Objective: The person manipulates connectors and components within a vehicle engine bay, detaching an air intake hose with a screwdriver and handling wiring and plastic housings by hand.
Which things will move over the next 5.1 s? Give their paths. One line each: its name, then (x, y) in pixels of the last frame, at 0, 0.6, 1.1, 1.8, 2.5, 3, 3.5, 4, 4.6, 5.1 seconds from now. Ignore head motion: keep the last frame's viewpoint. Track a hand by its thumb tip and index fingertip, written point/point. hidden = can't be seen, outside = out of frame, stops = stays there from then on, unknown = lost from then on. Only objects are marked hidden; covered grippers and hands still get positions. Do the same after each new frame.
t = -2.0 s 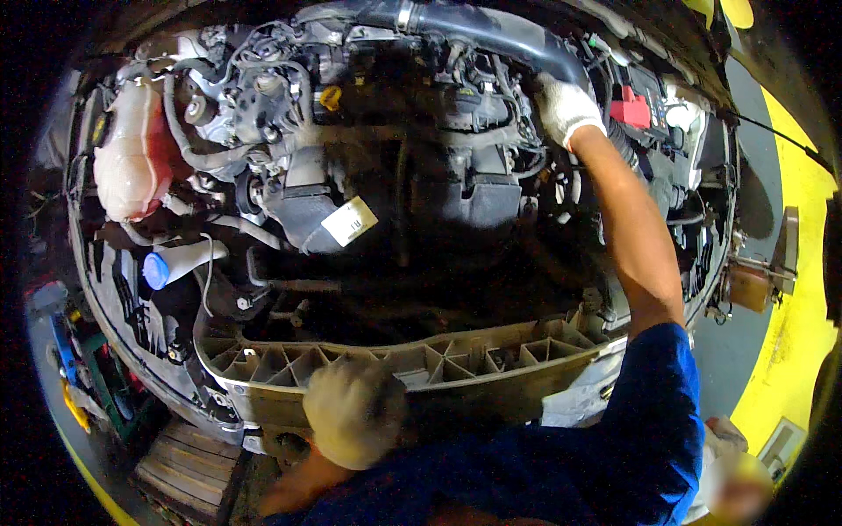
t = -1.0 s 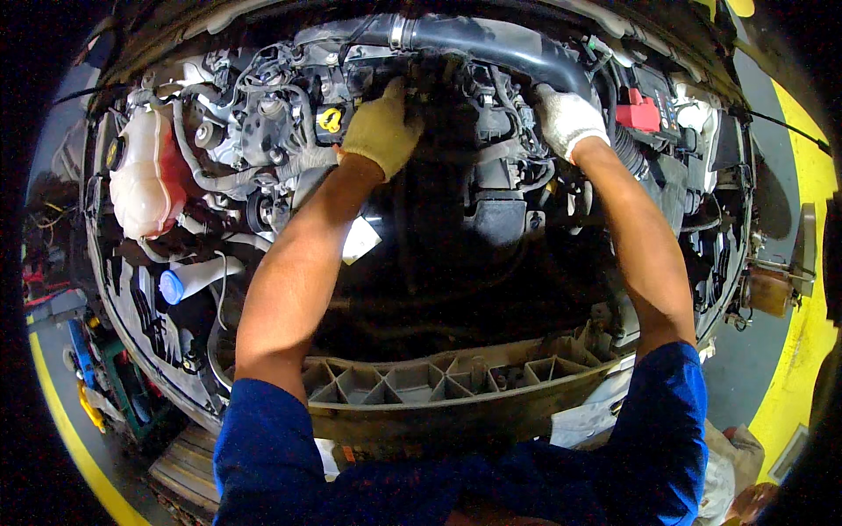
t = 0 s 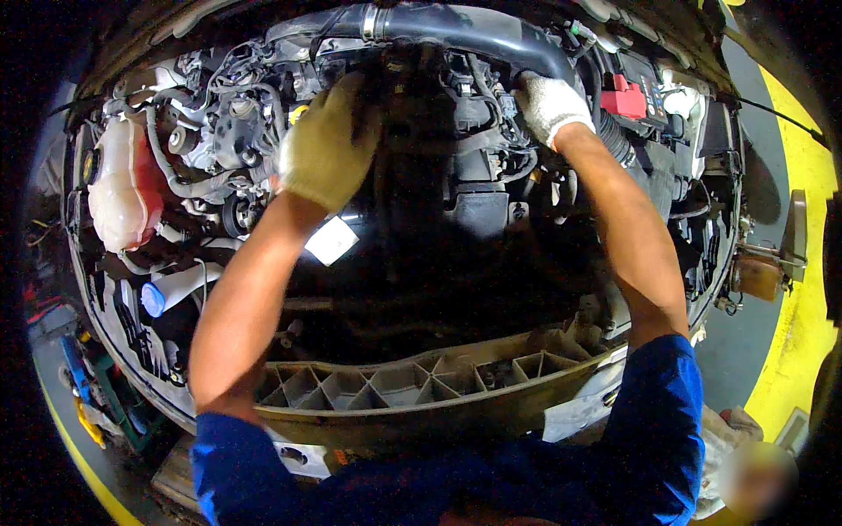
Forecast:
left hand: (371, 116)/(357, 79) (301, 410)/(283, 387) (306, 414)/(281, 385) (305, 416)/(282, 388) (304, 422)/(281, 391) (302, 422)/(282, 390) (296, 419)/(277, 388) (295, 417)/(277, 387) (276, 401)/(266, 381) (301, 376)/(294, 360)
right hand: (520, 92)/(523, 87) (520, 87)/(527, 86) (526, 78)/(527, 78) (522, 81)/(522, 75) (527, 82)/(530, 77) (526, 84)/(529, 80) (532, 75)/(536, 78) (643, 169)/(645, 168) (601, 180)/(604, 179) (622, 181)/(632, 154)

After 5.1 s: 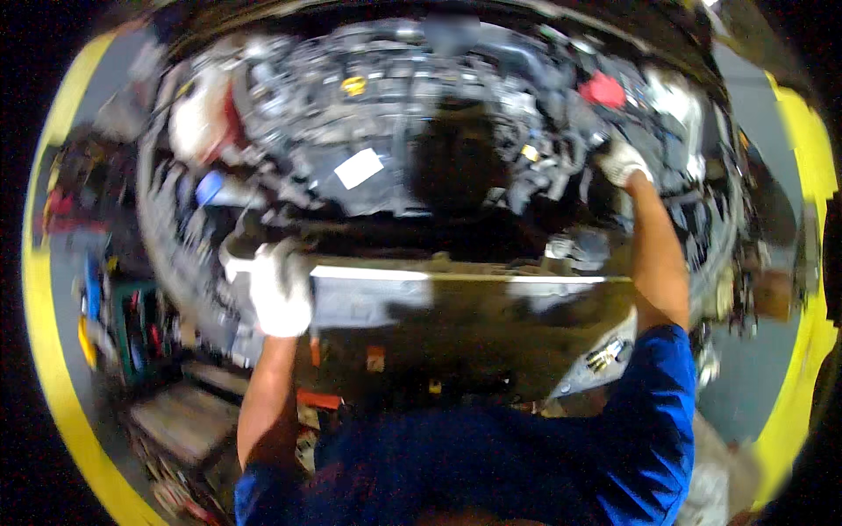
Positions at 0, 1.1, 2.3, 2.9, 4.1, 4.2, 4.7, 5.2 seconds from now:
long metal socket wrench: hidden (225, 516) (161, 486) (451, 468) (510, 50) (509, 48) (513, 42) (512, 38)
left hand: (299, 262)/(298, 246) (211, 498)/(211, 500) (180, 490)/(182, 491) (445, 459)/(466, 443) (546, 16)/(528, 7) (543, 19)/(527, 11) (549, 1)/(533, 0) outside
right hand: (600, 158)/(612, 137) (366, 218)/(414, 176) (353, 237)/(396, 206) (411, 486)/(426, 460) outside outside outside outside

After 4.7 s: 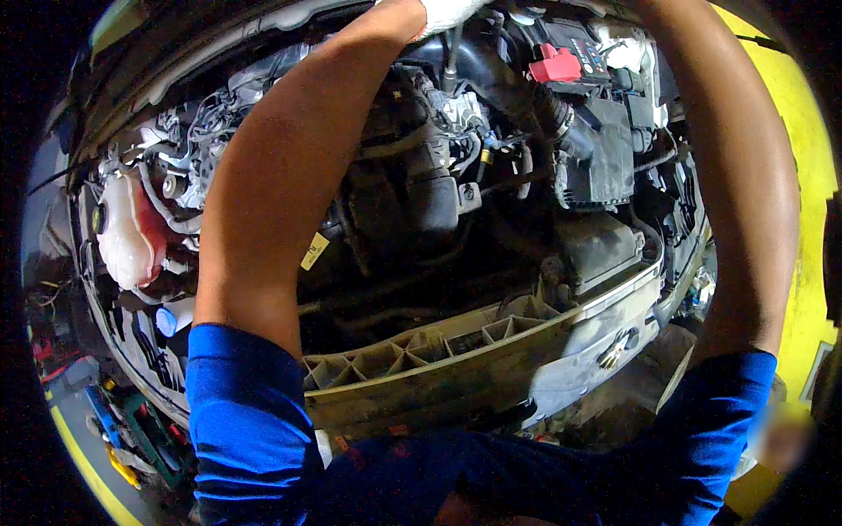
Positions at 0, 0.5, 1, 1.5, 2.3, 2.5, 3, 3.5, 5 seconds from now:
long metal socket wrench: (453, 42) (450, 37) (454, 46) (455, 46) (453, 50) (453, 48) (450, 48) (453, 58) outside
left hand: outside outside (486, 3)/outside outside outside outside outside outside outside

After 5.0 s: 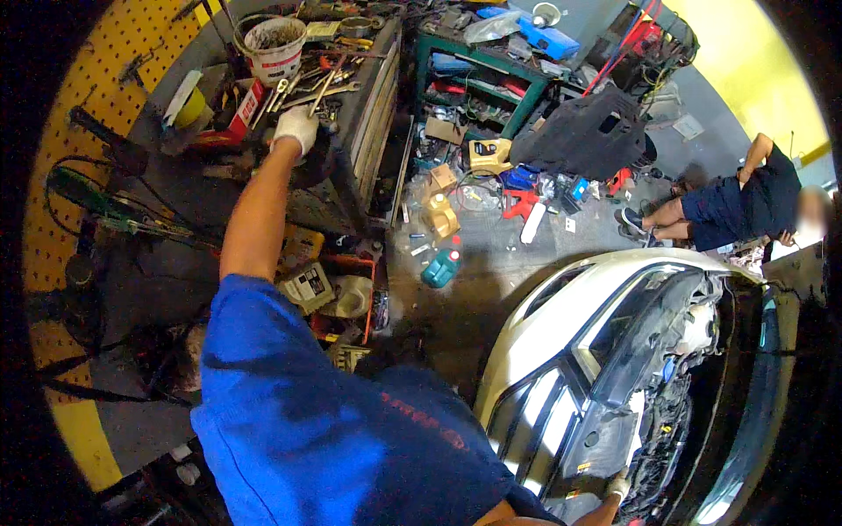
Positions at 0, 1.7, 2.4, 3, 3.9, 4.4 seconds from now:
left hand: (313, 113)/(308, 113) (657, 443)/(654, 435) (663, 445)/(662, 434) (668, 449)/(669, 437) (627, 485)/(635, 484) (629, 482)/(636, 482)
right hand: (627, 465)/(626, 472) (660, 473)/(666, 471) (677, 449)/(676, 449) (615, 523)/(615, 525) (610, 520)/(603, 521) (612, 524)/(605, 523)

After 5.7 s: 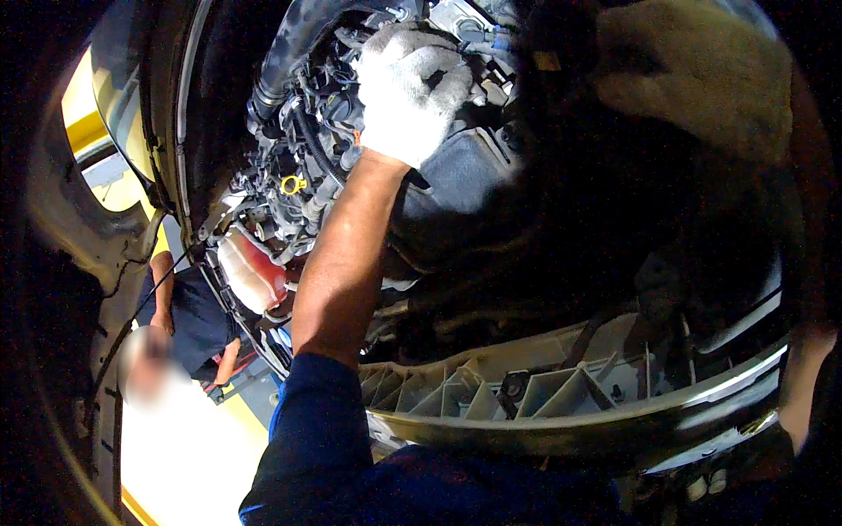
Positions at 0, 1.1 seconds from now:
left hand: (462, 77)/(455, 68) (428, 435)/(420, 435)
right hand: (616, 86)/(624, 64) outside

